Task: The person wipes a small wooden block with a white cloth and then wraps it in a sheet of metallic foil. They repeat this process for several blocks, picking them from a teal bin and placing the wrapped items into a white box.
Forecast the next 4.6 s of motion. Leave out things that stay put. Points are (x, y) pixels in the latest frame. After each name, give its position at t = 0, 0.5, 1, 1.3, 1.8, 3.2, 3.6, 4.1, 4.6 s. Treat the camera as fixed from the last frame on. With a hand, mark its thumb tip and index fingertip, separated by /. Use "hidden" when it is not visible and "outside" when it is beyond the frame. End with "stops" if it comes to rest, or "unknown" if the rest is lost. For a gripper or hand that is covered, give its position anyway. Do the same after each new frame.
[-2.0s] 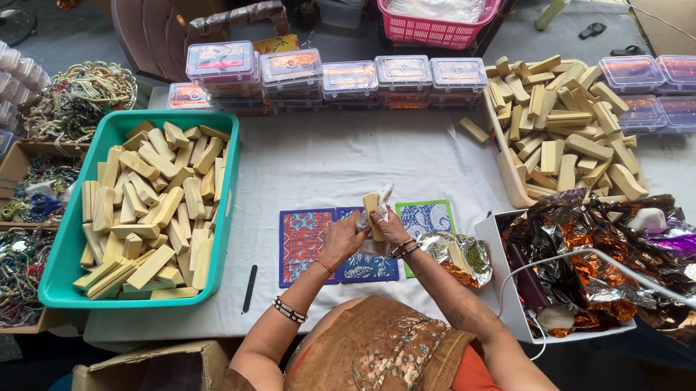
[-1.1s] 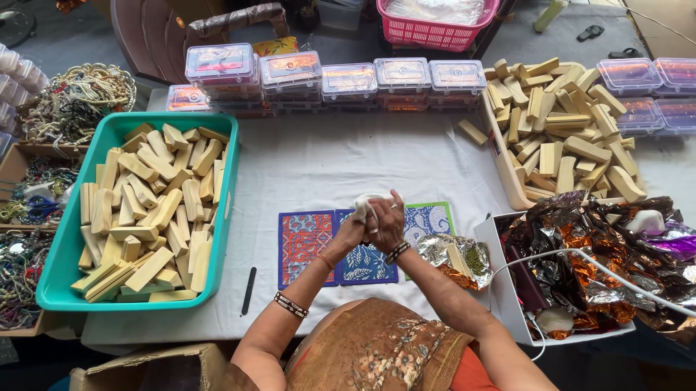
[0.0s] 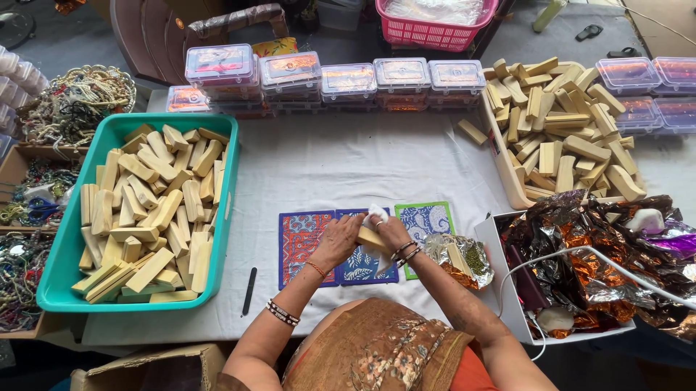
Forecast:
white cloth: (378, 220) (364, 218) (384, 204) (372, 223) (399, 200) (387, 226) (377, 200) (393, 193) (375, 223)
curved pale wooden block: (371, 237) (369, 225) (368, 213) (368, 224) (365, 222) (372, 226) (364, 223) (372, 221) (378, 218)
left hand: (357, 239)/(363, 215) (371, 243)/(371, 239) (360, 212)/(362, 214) (363, 232)/(347, 202) (364, 231)/(356, 225) (371, 238)/(363, 222) (360, 214)/(363, 224) (362, 218)/(367, 230) (359, 222)/(351, 200)
right hand: (373, 216)/(373, 227) (359, 236)/(358, 222) (385, 198)/(374, 198) (371, 217)/(366, 220) (399, 196)/(391, 203) (373, 210)/(372, 212) (381, 215)/(384, 204) (399, 196)/(388, 199) (378, 208)/(373, 216)

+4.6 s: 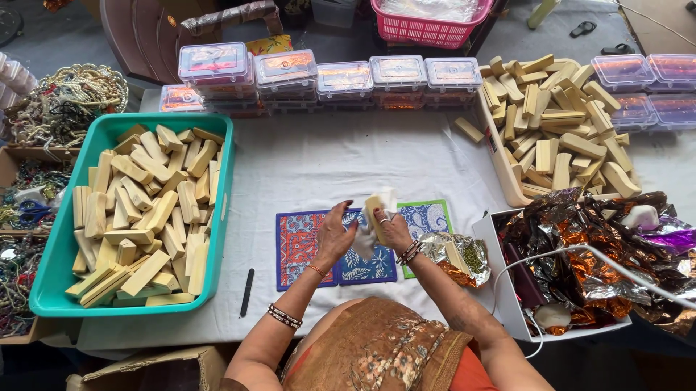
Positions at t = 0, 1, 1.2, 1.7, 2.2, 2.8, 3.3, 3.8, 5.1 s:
white cloth: (373, 223) (387, 196) (363, 206) (378, 224) (372, 240) (367, 208) (392, 205) (383, 213) (388, 204)
left hand: (358, 222)/(349, 201) (370, 228)/(368, 224) (367, 227)/(370, 218) (375, 218)/(366, 207) (366, 229)/(366, 207) (361, 214)/(364, 218) (360, 213)/(367, 225) (373, 229)/(364, 197) (374, 228)/(369, 222)
right hand: (376, 208)/(371, 216) (400, 200)/(397, 192) (359, 227)/(355, 215) (387, 201)/(377, 203) (368, 223)/(368, 219) (374, 226)/(372, 210) (405, 193)/(398, 197) (376, 217)/(380, 204) (391, 201)/(392, 199)

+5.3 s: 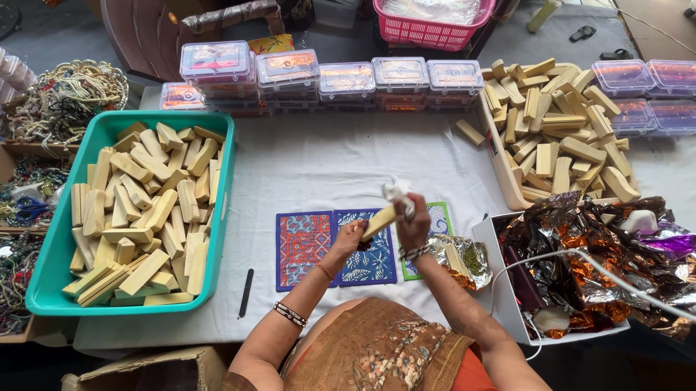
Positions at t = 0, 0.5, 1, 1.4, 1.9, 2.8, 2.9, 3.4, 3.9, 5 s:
white cloth: (397, 194) (392, 194) (374, 221) (386, 215) (377, 204) (377, 231) (380, 231) (361, 206) (393, 198) (361, 206)
curved pale wooden block: (378, 223) (381, 216) (370, 214) (371, 230) (369, 231) (367, 233) (369, 232) (370, 223) (371, 214) hidden
left hand: (366, 220)/(373, 229) (368, 215)/(375, 224) (365, 226)/(352, 204) (376, 245)/(367, 227) (374, 232)/(364, 227) (362, 240)/(360, 215) (364, 243)/(362, 222) (372, 235)/(373, 224) (364, 211)/(374, 216) (366, 234)/(363, 220)
right hand: (398, 201)/(404, 197) (406, 189)/(401, 190) (374, 217)/(374, 208) (378, 208)/(385, 217) (372, 219)/(369, 212) (371, 222)/(371, 223) (372, 220)/(372, 220) (358, 241)/(357, 224) (410, 192)/(397, 196) (357, 235)/(354, 219)

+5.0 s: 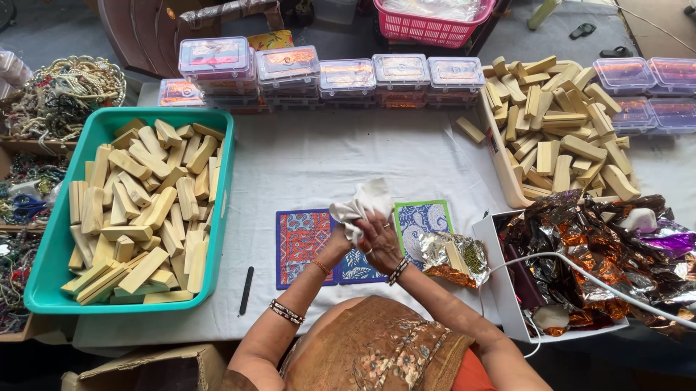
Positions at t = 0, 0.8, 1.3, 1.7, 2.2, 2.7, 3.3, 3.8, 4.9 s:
white cloth: (362, 205) (376, 215) (382, 216) (371, 198) (370, 226) (375, 229) (373, 197) (374, 230) (384, 190)
curved pale wooden block: hidden (366, 209) (373, 221) (371, 212) (369, 202) (367, 226) (368, 214) (368, 206) (371, 215)
left hand: (367, 233)/(364, 219) (368, 227)/(356, 217) (368, 236)/(360, 219) (366, 227)/(368, 224) (363, 212)/(363, 208) (360, 235)/(362, 214) (371, 221)/(373, 226) (360, 206)/(364, 203) (358, 207)/(360, 212)
right hand: (358, 235)/(355, 218) (375, 217)/(375, 204) (395, 198)/(391, 205) (365, 224)/(364, 212) (370, 217)/(370, 210) (377, 215)/(373, 220) (369, 217)/(366, 208) (374, 220)/(369, 215) (386, 204)/(384, 201)

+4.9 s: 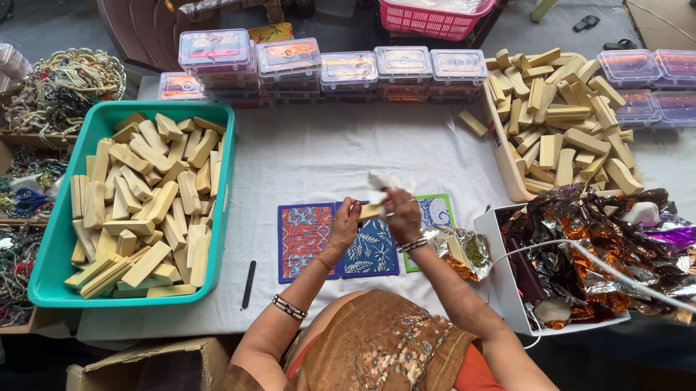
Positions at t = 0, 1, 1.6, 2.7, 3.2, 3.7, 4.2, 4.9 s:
white cloth: (385, 186) (373, 221) (382, 225) (382, 225) (382, 225) (374, 208) (352, 208) (370, 220)
curved pale wooden block: (372, 211) (366, 224) (342, 212) (340, 217) stops
pale wooden block: (189, 191) (189, 191) (189, 191) (186, 193) (188, 187) (361, 228) (362, 219) (363, 206)
left hand: (359, 203)/(361, 208) (364, 237)/(357, 215) (336, 218)/(327, 201) (204, 206)/(184, 203) (186, 200)/(193, 205) (346, 222)/(358, 226) (355, 218)/(363, 212) (358, 206)/(367, 206)
right hand: (388, 200)/(385, 196) (379, 204)/(381, 203) (372, 250)/(374, 233) (376, 252)/(375, 235) (380, 249)/(376, 237) (382, 203)/(378, 196) (359, 232)/(356, 219) (372, 214)/(365, 213)

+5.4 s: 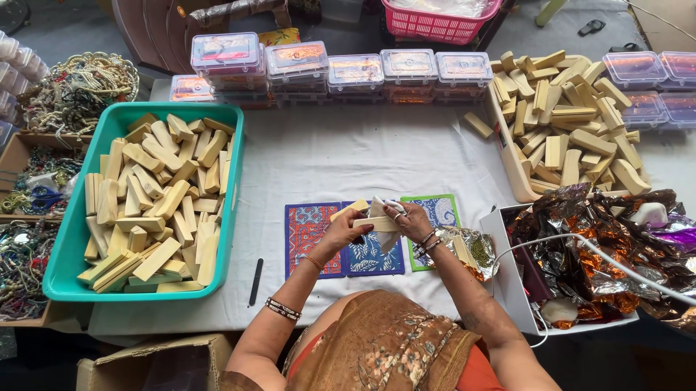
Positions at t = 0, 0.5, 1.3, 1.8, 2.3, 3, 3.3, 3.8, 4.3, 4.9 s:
white cloth: (384, 220) (373, 202) (381, 211) (393, 196) (385, 201) (376, 205) (389, 210) (366, 207) (390, 186) (381, 207)
pale wooden block: (375, 224) (374, 216) (372, 205) (373, 219) (376, 227) (370, 210) (378, 219) (380, 219) (382, 219) (372, 201)
left hand: (370, 225)/(367, 220) (373, 218)/(372, 217) (368, 220)/(357, 206) (372, 232)/(361, 217) (371, 217)/(378, 225) (365, 218)/(349, 191) (372, 235)/(364, 216) (372, 237)/(375, 232) (374, 220)/(383, 224) (370, 226)/(367, 197)
right hand: (385, 209)/(385, 210) (368, 220)/(367, 208) (378, 210)/(374, 205) (395, 196)/(394, 195) (385, 205)/(386, 202) (381, 207)/(378, 205) (393, 196)/(393, 202) (360, 231)/(361, 214) (394, 188)/(395, 188) (382, 213)/(380, 214)

